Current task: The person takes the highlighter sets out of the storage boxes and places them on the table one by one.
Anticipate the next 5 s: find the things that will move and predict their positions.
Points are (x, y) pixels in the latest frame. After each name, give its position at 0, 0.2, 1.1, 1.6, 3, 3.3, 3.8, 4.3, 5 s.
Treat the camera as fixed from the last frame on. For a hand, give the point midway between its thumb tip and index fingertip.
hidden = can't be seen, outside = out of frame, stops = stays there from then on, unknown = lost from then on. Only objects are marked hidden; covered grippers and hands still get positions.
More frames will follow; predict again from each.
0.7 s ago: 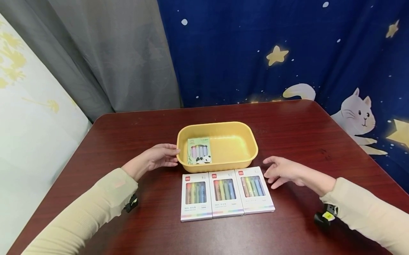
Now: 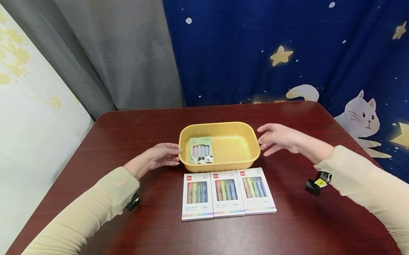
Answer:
green panda highlighter box: (201, 151) (201, 151) (201, 151) (201, 151) (200, 150) (198, 149) (198, 148) (198, 147) (208, 137)
right hand: (256, 138) (249, 131) (216, 134) (208, 139) (204, 142) (203, 145) (200, 147) (200, 146) (212, 134)

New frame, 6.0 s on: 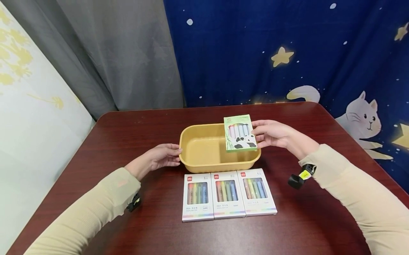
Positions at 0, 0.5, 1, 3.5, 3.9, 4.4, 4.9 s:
green panda highlighter box: (240, 133) (255, 135) (271, 139) (287, 185) (286, 186) (285, 187) hidden
right hand: (245, 130) (260, 132) (275, 135) (292, 180) stops

